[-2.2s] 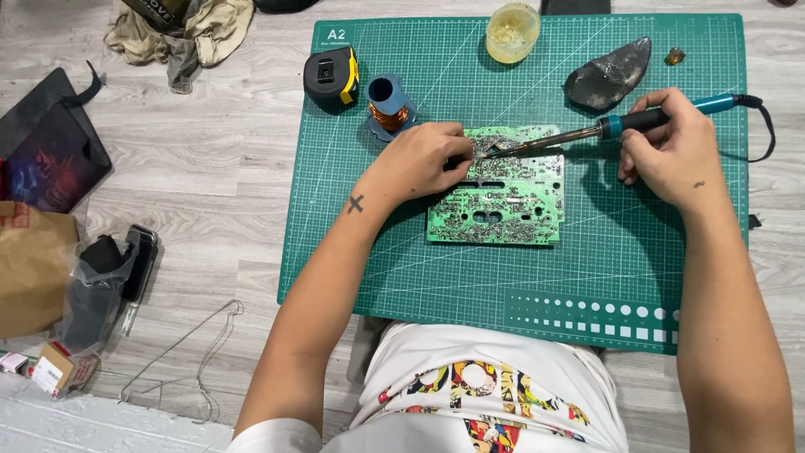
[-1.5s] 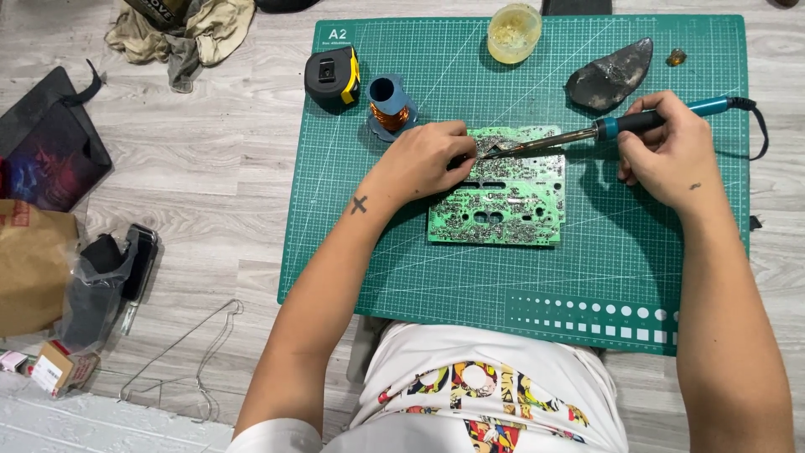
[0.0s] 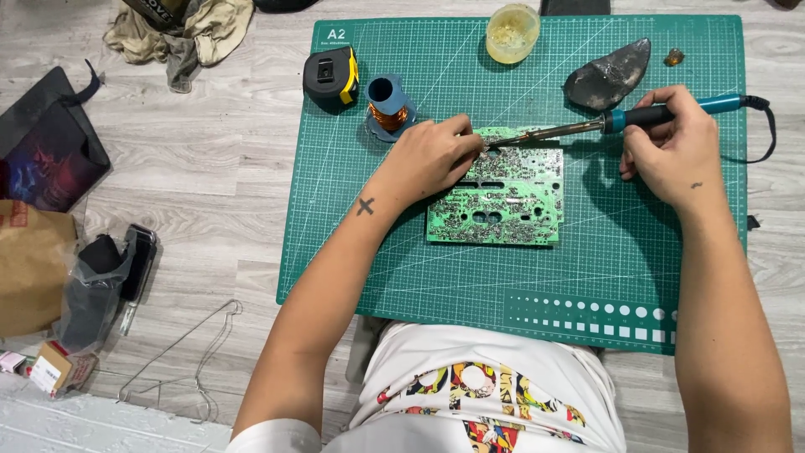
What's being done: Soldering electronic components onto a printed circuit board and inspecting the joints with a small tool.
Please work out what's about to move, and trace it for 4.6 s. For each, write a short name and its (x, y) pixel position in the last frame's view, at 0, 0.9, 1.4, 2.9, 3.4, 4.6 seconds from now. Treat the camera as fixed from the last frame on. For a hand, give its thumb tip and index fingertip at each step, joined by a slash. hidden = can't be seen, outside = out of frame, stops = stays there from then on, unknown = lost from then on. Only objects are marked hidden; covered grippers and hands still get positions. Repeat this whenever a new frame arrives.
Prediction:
teal and black soldering iron: (618, 121) (615, 122) (604, 135) (591, 211) stops
right hand: (635, 132)/(639, 109) (631, 134)/(636, 109) (620, 146)/(629, 126) (588, 223)/(608, 208) (586, 223)/(606, 208) (588, 222)/(602, 211)

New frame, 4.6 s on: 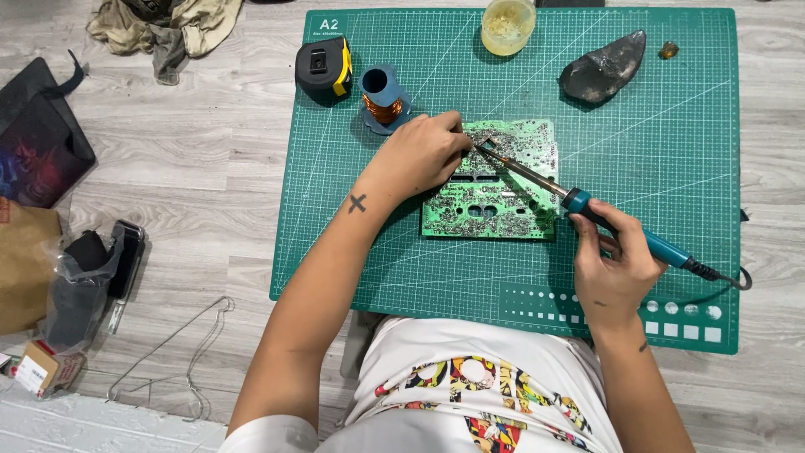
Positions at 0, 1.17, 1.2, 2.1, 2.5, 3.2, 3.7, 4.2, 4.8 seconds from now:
right hand: (583, 214)/(597, 201) (586, 212)/(610, 195) (585, 212)/(610, 195) (580, 212)/(602, 199) (571, 215)/(580, 210) (574, 216)/(584, 210) (582, 214)/(592, 208) (578, 215)/(589, 209) (577, 215)/(584, 208)

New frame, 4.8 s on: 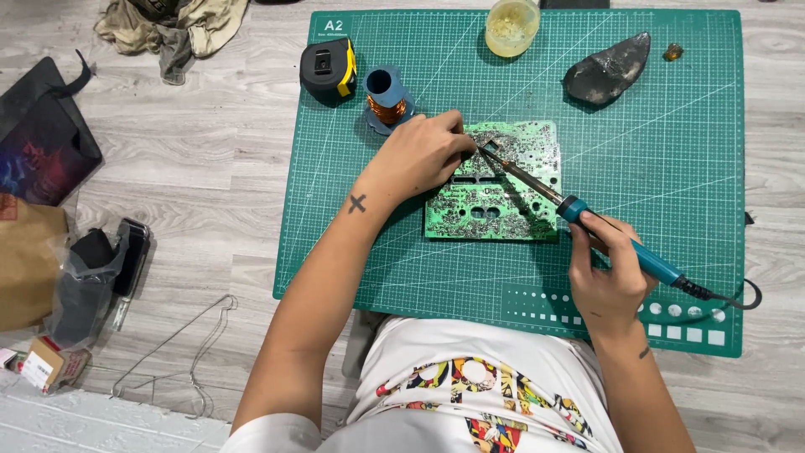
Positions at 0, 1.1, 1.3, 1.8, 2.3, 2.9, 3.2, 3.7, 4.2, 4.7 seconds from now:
teal and black soldering iron: (577, 213) (574, 215) (569, 218) (579, 218) (573, 216) (573, 215) (578, 215) (593, 197) (583, 187) (597, 190)
short thin wire piece: (477, 147) (474, 148) (475, 147) (473, 143) (474, 145) (474, 144) (472, 144) (473, 134) (492, 137) (497, 139)
left hand: (454, 152)/(467, 151) (455, 151)/(463, 150) (455, 150)/(463, 149) (454, 149)/(461, 146) (455, 151)/(461, 147) (456, 152)/(463, 147) (456, 147)/(462, 146) (463, 134)/(461, 128) (486, 140)/(491, 132) (486, 139)/(494, 134)
right hand: (579, 217)/(586, 210) (577, 219)/(580, 211) (571, 221)/(571, 214) (582, 222)/(588, 215) (576, 221)/(580, 210) (578, 219)/(579, 212) (582, 220)/(586, 211) (598, 216)/(614, 194) (589, 188)/(603, 163) (513, 146)/(508, 138)

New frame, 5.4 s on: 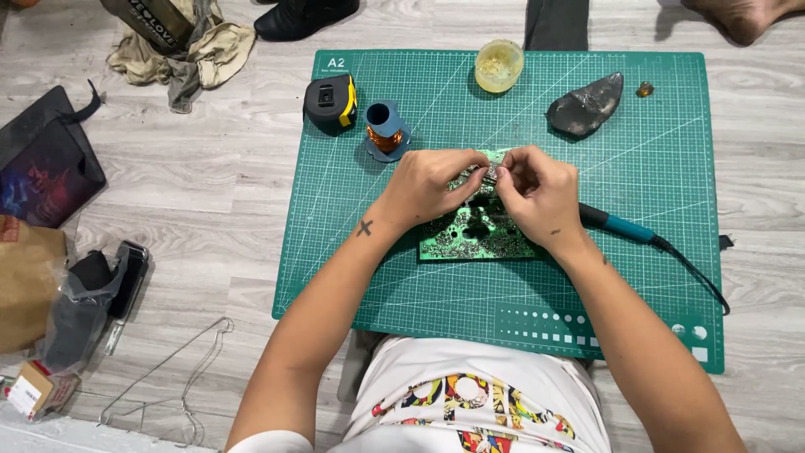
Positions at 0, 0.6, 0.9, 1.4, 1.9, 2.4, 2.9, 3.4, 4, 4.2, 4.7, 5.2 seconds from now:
short thin wire piece: (494, 166) (493, 166) (491, 166) (489, 166) (490, 169) (489, 173) hidden hidden (490, 176) (489, 179) (483, 182) (483, 184)
left hand: (481, 165)/(489, 160) (479, 162)/(485, 159) (481, 164)/(487, 164) (480, 168)/(484, 166) (481, 169)/(488, 166) (478, 172)/(485, 169) (455, 169)/(456, 166) (456, 168)/(455, 166) (480, 174)/(487, 171) (480, 178)/(486, 175) (470, 183)/(476, 185) (471, 185)/(475, 187)
right hand: (501, 169)/(503, 173) (502, 167)/(502, 167) (498, 168)/(498, 168) (494, 172)/(494, 168) (493, 173)/(493, 170) (497, 173)/(496, 175) (535, 158)/(536, 155) (511, 176)/(510, 169) (495, 178)/(496, 175) (496, 180)/(496, 178) (491, 184)/(491, 179) (490, 186)/(490, 186)

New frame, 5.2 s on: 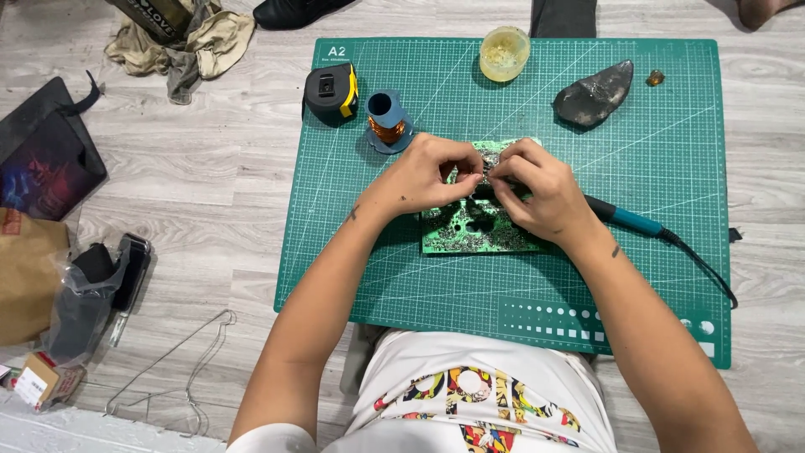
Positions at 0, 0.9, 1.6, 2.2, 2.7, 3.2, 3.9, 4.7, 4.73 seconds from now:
short thin wire piece: (485, 175) (485, 179) (489, 171) (493, 164) (492, 163) (491, 162) (501, 156) (485, 158) (485, 159)
left hand: (474, 176)/(478, 179) (478, 178)/(473, 177) (462, 159)/(472, 150) (475, 161)/(481, 158) (462, 164)/(468, 162) (480, 170)/(471, 174) (487, 157)/(496, 154) (473, 168)/(474, 165) (473, 168)/(474, 165)
right hand: (493, 178)/(493, 177) (487, 178)/(492, 177) (512, 159)/(512, 160) (503, 167)/(501, 165) (499, 169)/(497, 167) (494, 175)/(494, 165) (510, 155)/(505, 151) (490, 167)/(489, 161) (490, 168)/(489, 162)

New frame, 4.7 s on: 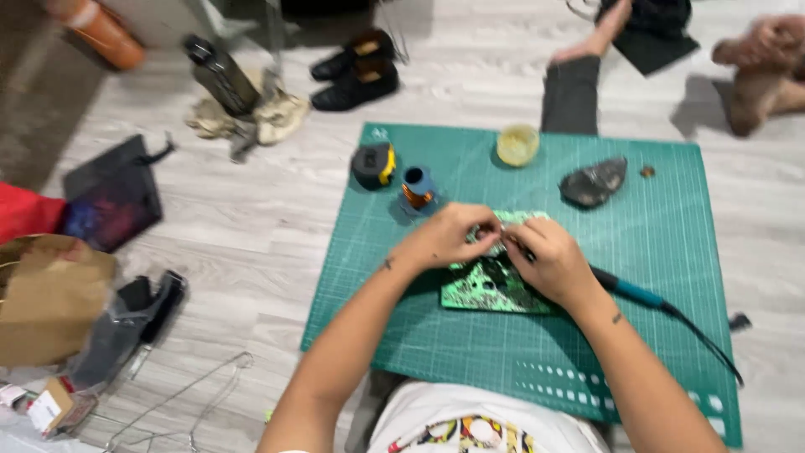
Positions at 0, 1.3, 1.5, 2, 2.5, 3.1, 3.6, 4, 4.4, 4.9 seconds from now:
left hand: (491, 238)/(492, 235) (486, 244)/(493, 242) (485, 248)/(486, 246) (479, 244)/(486, 235) (491, 233)/(495, 231) (491, 233)/(496, 221) (485, 234)/(489, 230) (484, 238)/(491, 227) (484, 237)/(484, 233) (471, 227)/(472, 227)

